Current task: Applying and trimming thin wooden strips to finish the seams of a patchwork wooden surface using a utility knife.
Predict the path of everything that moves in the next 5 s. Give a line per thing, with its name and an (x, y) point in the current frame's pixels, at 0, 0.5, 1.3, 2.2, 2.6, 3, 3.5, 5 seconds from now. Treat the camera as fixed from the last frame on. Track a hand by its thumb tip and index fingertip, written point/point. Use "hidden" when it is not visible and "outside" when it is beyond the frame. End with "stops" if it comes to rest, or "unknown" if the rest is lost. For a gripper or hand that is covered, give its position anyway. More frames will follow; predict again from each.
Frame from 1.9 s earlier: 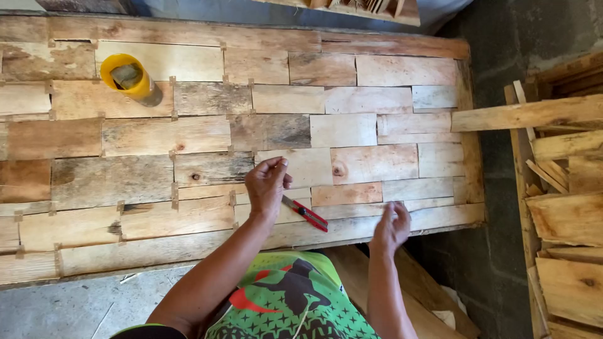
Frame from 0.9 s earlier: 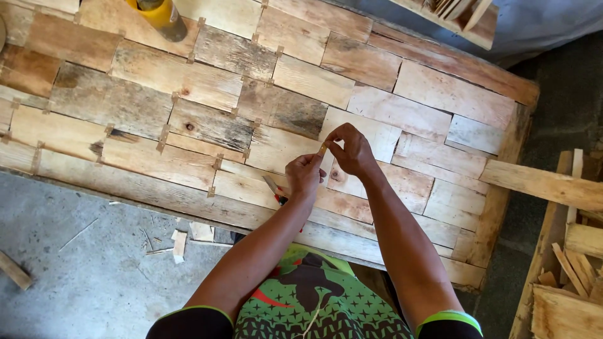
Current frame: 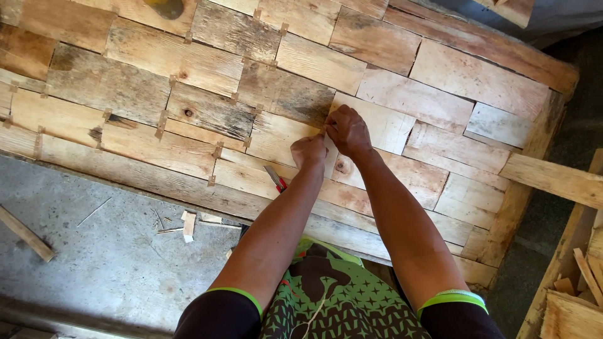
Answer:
red utility knife: (281, 186) (281, 186) (281, 186) (319, 220) (387, 216) (368, 159) (354, 146) (389, 141)
thin tan strip: (326, 140) (327, 134) (322, 135) (325, 138) (320, 183) (319, 182) (321, 183) (320, 176)
left hand: (323, 133)/(325, 144) (321, 133)/(324, 144) (317, 138)/(321, 148) (323, 135)/(322, 142) (324, 132)/(321, 141) (321, 134)/(319, 138) (321, 134)/(322, 138) (309, 129)/(310, 132)
right hand: (327, 127)/(330, 124) (335, 122)/(339, 112) (337, 161)/(341, 156) (325, 223)/(324, 216) (385, 226)/(381, 215) (371, 170)/(372, 153) (357, 157)/(359, 139) (388, 152)/(392, 135)

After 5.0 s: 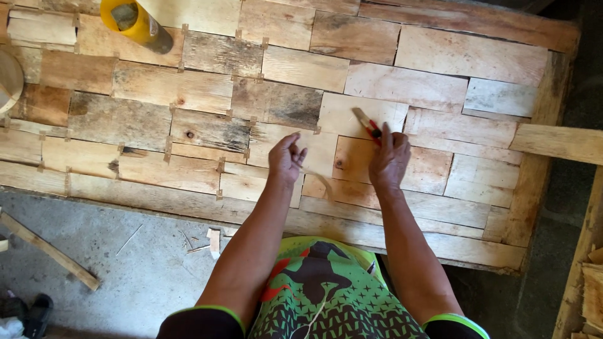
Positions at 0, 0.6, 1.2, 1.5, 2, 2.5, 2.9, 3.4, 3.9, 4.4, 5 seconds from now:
thin tan strip: (316, 176) (203, 183) (178, 220) (125, 266) (257, 221) (297, 191) (304, 190) (282, 210) (250, 247) (304, 200) (310, 182)
left hand: (297, 134)/(299, 137) (156, 169)/(165, 166) (127, 205)/(125, 209) (107, 267)/(112, 273) (257, 207)/(257, 209) (300, 187)/(302, 188) (302, 193)/(304, 192) (273, 177)/(291, 163) (267, 174)/(289, 175) (310, 201)/(312, 205) (309, 165)/(310, 175)
right hand: (377, 142)/(377, 125) (312, 156)/(323, 129) (315, 171)/(318, 145) (310, 182)/(317, 159) (313, 178)/(317, 177) (314, 186)/(316, 177) (308, 187)/(308, 183) (290, 221)/(290, 222) (285, 261)/(283, 262) (313, 185)/(317, 187) (309, 156)/(311, 156)

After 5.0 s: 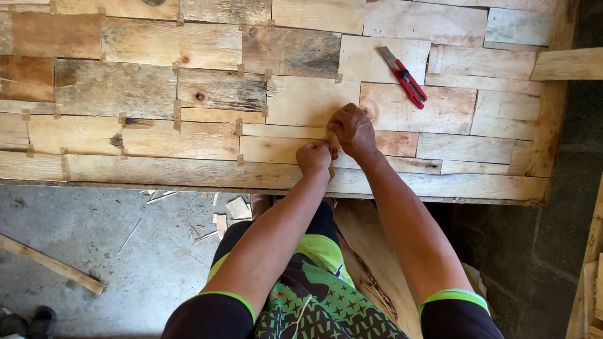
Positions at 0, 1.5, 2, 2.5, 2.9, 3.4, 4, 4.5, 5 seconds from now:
red utility knife: (403, 76) (403, 76) (403, 76) (403, 76) (403, 76) (403, 76) (405, 75) (373, 129) (358, 145)
thin tan strip: (333, 153) (334, 153) (340, 158) (339, 164) (339, 167) (337, 166) (333, 171) (331, 173) (327, 169)
left hand: (329, 136)/(331, 146) (331, 140)/(336, 157) (334, 141)/(338, 162) (333, 145)/(334, 162) (334, 147)/(333, 162) (336, 144)/(336, 151) (330, 142)/(332, 145) stops
right hand: (330, 124)/(333, 124) (330, 126)/(349, 110) (332, 135)/(350, 110) (332, 134)/(349, 108) (334, 135)/(349, 107) (340, 141)/(351, 105) (401, 86)/(412, 71) (376, 131)/(378, 127) (359, 153)/(363, 141)

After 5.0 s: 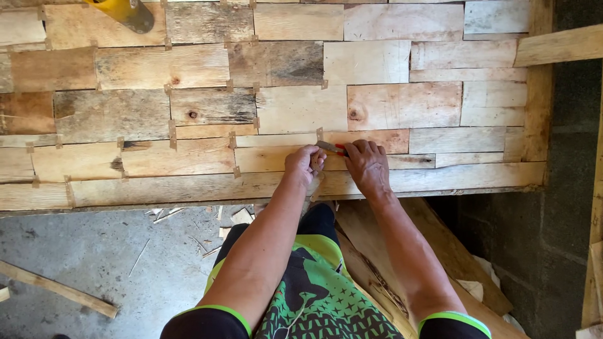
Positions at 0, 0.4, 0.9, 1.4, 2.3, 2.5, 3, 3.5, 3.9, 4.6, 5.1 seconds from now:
red utility knife: (342, 151) (341, 153) (341, 155) (371, 124) (374, 137) stops
thin tan strip: (316, 175) (314, 175) (314, 171) (293, 167) (209, 195) (252, 203) (297, 216) (295, 238) (274, 286) (325, 201) (325, 199)
left hand: (316, 147)/(319, 149) (316, 147)/(318, 148) (316, 148)/(318, 150) (271, 137)/(277, 143) (203, 179)/(209, 178) (250, 195)/(256, 196) (296, 221)/(296, 220) (294, 227)/(308, 227) (281, 203)/(293, 205) (324, 179)/(326, 188) (321, 175)/(321, 181)
right hand: (345, 158)/(347, 146) (345, 163)/(347, 149) (344, 164)/(345, 151) (370, 133)/(377, 116) (333, 172)/(316, 150) (320, 178)/(317, 168) (305, 216)/(301, 211) (301, 249)/(300, 242) (293, 288)/(298, 286) (324, 179)/(325, 175) (321, 172)/(325, 168)

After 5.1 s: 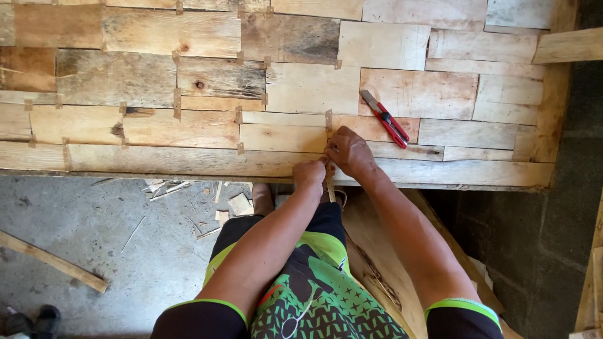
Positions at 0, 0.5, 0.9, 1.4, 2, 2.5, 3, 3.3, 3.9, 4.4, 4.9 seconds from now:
red utility knife: (385, 119) (385, 119) (385, 119) (385, 119) (385, 119) (379, 117) (365, 150) (353, 156) (351, 157) (347, 159) (368, 145)
thin tan strip: (330, 179) (329, 180) (330, 182) (327, 166) (329, 163) (327, 165) (326, 167) (328, 168) (327, 167) (325, 163) (334, 182)
left hand: (327, 156)/(326, 162) (327, 153)/(327, 164) (325, 165)/(324, 175) (326, 154)/(321, 175) (325, 159)/(321, 173) (324, 156)/(325, 170) (321, 150)/(324, 160) (325, 156)/(324, 158) (325, 153)/(325, 154) (323, 152)/(323, 152) (331, 180)/(333, 182)
right hand: (327, 150)/(332, 146) (327, 147)/(343, 134) (323, 151)/(345, 139) (329, 149)/(341, 139) (335, 153)/(341, 140) (374, 128)/(386, 109) (368, 158)/(369, 145) (357, 164)/(357, 150) (353, 165)/(351, 152) (352, 164)/(351, 154) (366, 157)/(371, 141)

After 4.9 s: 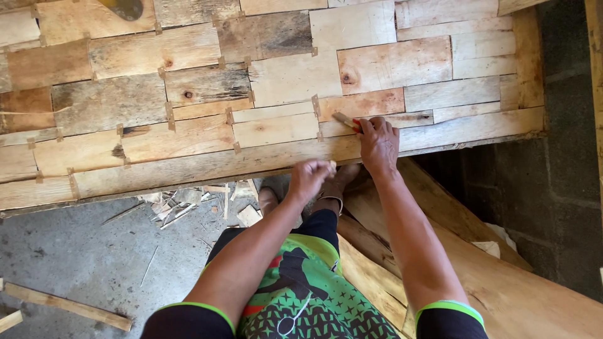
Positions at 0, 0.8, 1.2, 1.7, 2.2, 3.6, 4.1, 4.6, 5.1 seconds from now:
red utility knife: (358, 126) (370, 136) stops
thin tan strip: (332, 167) (317, 153) (322, 123) (336, 84) (353, 79) (325, 45) (325, 39) (325, 44) (324, 46)
left hand: (328, 165)/(331, 167) (315, 159)/(319, 159) (321, 128)/(324, 127) (332, 88)/(336, 85) (291, 67)/(312, 67) (315, 18)/(322, 32) (314, 19)/(322, 32) (315, 17)/(323, 36) (312, 21)/(322, 37)
right hand: (358, 137)/(359, 121) (321, 149)/(318, 139) (326, 118)/(325, 104) (339, 78)/(342, 78) (369, 86)/(365, 83) (316, 12)/(317, 12) (314, 12)/(316, 8) (313, 13)/outside (310, 17)/outside

